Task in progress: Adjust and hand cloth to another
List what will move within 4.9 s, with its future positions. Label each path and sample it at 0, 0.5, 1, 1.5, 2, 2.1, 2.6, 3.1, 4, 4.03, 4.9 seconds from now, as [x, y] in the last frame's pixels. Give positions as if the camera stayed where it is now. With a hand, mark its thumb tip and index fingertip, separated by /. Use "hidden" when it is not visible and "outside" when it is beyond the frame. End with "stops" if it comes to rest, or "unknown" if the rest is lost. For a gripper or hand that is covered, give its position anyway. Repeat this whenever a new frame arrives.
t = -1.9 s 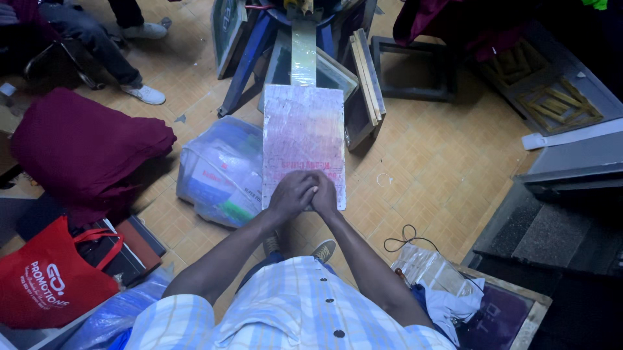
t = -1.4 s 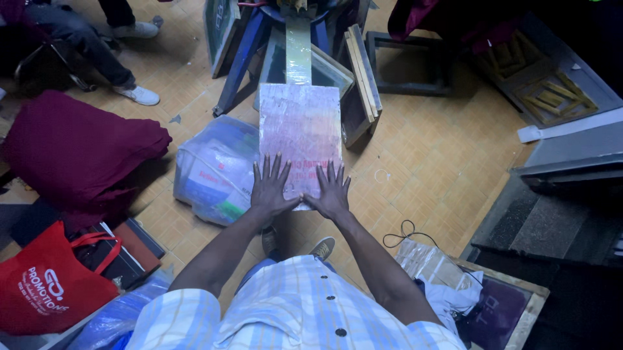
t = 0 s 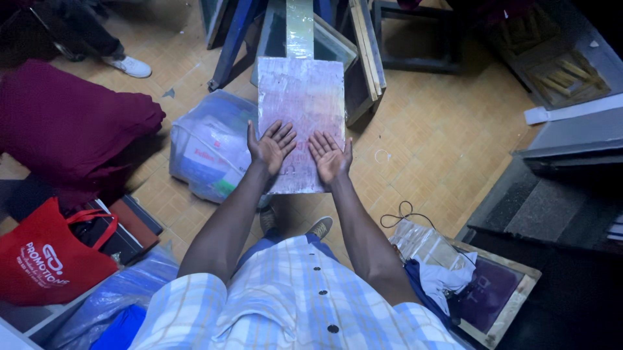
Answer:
ink-stained bare printing platen: [301, 123] [301, 123] [298, 122] [297, 122] [290, 122] [277, 120] [157, 81] hidden hidden hidden hidden
maroon printed T-shirt on platen: [467, 8] [467, 8] [467, 8] [467, 8] [467, 8] [467, 8] [467, 8] [484, 106] [323, 149] [319, 148] [238, 96]
left hand: [247, 121]/[282, 120] [299, 142]/[292, 126] [296, 158]/[281, 132] [294, 156]/[279, 130] [295, 158]/[284, 130] [289, 160]/[277, 132] [235, 138]/[211, 112] [353, 157]/[341, 132] [309, 172]/[297, 146] [309, 172]/[297, 145] [298, 143]/[289, 120]
right hand: [353, 136]/[324, 130] [326, 147]/[336, 137] [330, 153]/[341, 144] [328, 150]/[340, 142] [306, 166]/[317, 146] [294, 168]/[303, 146] [300, 160]/[306, 140] [385, 145]/[395, 131] [302, 169]/[304, 143] [301, 169]/[303, 143] [297, 136]/[299, 116]

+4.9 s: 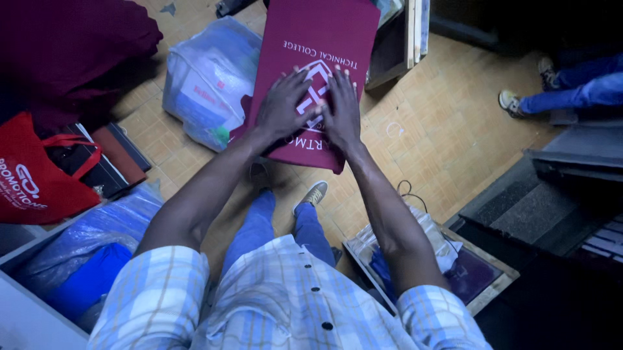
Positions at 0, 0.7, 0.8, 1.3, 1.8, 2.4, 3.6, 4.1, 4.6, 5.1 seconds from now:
maroon printed T-shirt on platen: [311, 73] [321, 74] [321, 74] [328, 81] [312, 102] [329, 125] [351, 68] [352, 63] [349, 62] [352, 72]
left hand: [320, 108]/[314, 77] [317, 65]/[320, 47] [327, 90]/[325, 61] [251, 97]/[273, 107] [227, 125]/[228, 117] [221, 116]/[213, 112] [324, 110]/[271, 65] [331, 89]/[278, 44] [350, 67]/[338, 33] [333, 99]/[325, 62]
right hand: [320, 99]/[327, 74] [341, 75]/[339, 56] [321, 93]/[326, 66] [366, 116]/[347, 117] [386, 154]/[382, 146] [387, 164]/[394, 154] [333, 111]/[380, 87] [336, 94]/[384, 72] [342, 66]/[362, 39] [325, 107]/[346, 77]

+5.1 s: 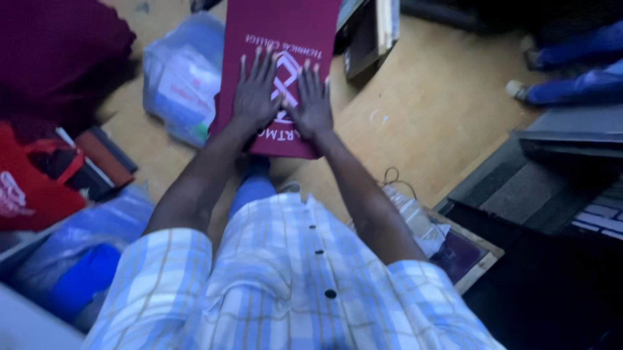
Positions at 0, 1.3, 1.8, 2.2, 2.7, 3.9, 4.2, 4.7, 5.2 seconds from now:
maroon printed T-shirt on platen: [278, 63] [287, 68] [283, 57] [277, 58] [267, 57] hidden hidden hidden hidden
maroon printed T-shirt on platen: hidden hidden hidden hidden hidden [428, 80] [354, 85] [274, 88] [274, 78]
left hand: [286, 91]/[276, 54] [297, 145]/[286, 113] [295, 120]/[289, 87] [314, 125]/[310, 93] [319, 132]/[318, 113] [358, 149]/[353, 130] [351, 158]/[331, 123] [264, 135]/[263, 132] [263, 146]/[263, 143]
right hand: [282, 99]/[300, 68] [294, 153]/[311, 127] [288, 140]/[305, 113] [288, 151]/[301, 116] [267, 154]/[277, 146] [388, 147]/[402, 131] [361, 155]/[377, 129] [316, 156]/[319, 128] [284, 147]/[299, 117]

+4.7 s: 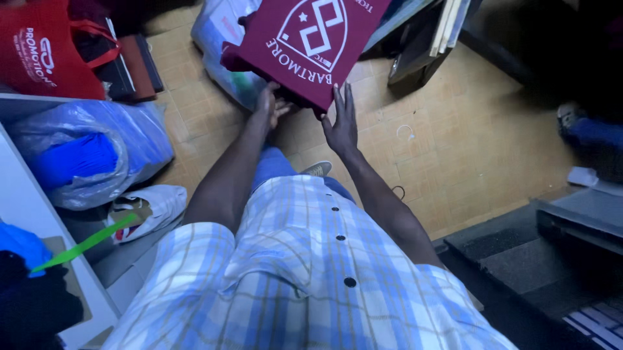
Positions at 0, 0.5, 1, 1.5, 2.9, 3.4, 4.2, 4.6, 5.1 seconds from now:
maroon printed T-shirt on platen: [307, 34] [311, 24] [318, 10] stops
left hand: [282, 81]/[283, 83] [276, 92]/[279, 92] [276, 94]/[276, 97] [278, 96]/[280, 101] [268, 1]/[301, 21] [292, 18]/[306, 27] [295, 27]/[294, 10] stops
right hand: [322, 115]/[334, 83] [293, 89]/[319, 66] [275, 37]/[307, 10] outside [352, 58]/[341, 47] [340, 54]/[340, 42] [312, 21]/[321, 5] [311, 19]/[318, 7] [310, 19]/[315, 6]

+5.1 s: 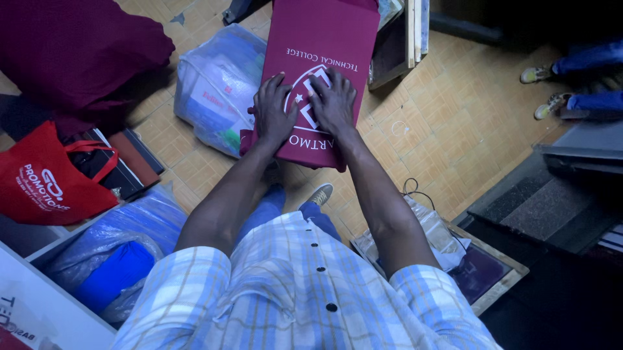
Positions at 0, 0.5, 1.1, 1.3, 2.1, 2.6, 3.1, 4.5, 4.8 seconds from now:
maroon printed T-shirt on platen: [315, 76] [314, 75] [311, 77] [309, 75] [294, 76] [136, 40] hidden hidden hidden
maroon printed T-shirt on platen: hidden hidden hidden hidden hidden [536, 36] [456, 83] [323, 90] [325, 94]
left hand: [296, 101]/[292, 89] [292, 103]/[283, 87] [247, 124]/[253, 126] [235, 122]/[235, 123] [206, 120]/[206, 119] [183, 135]/[198, 143] [299, 128]/[300, 132] [247, 140]/[254, 135] [255, 147]/[251, 149]
right hand: [310, 90]/[310, 76] [344, 103]/[350, 111] [348, 142]/[338, 138] [347, 144]/[344, 140] [350, 146]/[353, 148] [339, 146]/[343, 151] [406, 157]/[408, 157] [377, 158]/[382, 160] [387, 167]/[380, 160]

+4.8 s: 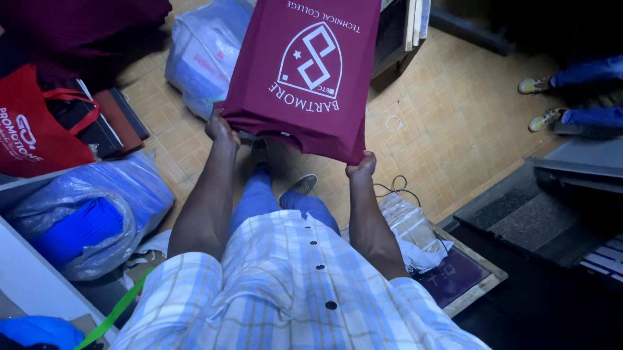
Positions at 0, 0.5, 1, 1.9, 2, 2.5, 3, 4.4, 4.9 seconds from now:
maroon printed T-shirt on platen: [306, 60] [305, 41] [304, 39] [302, 38] [299, 38] [301, 39] [302, 38] [307, 45] [316, 39]
left hand: [223, 105]/[218, 107] [267, 79]/[246, 51] [269, 81]/[248, 51] [299, 84]/[297, 52] [299, 83]/[302, 56] [301, 74]/[302, 43] [309, 64]/[305, 30] [228, 73]/[228, 78] [239, 68]/[231, 63]
right hand: [365, 147]/[360, 141] [300, 102]/[312, 78] [293, 100]/[308, 77] [298, 84]/[314, 61] [300, 85]/[312, 63] [300, 79]/[311, 57] [302, 82]/[316, 59] [361, 119]/[356, 113] [356, 118]/[363, 112]

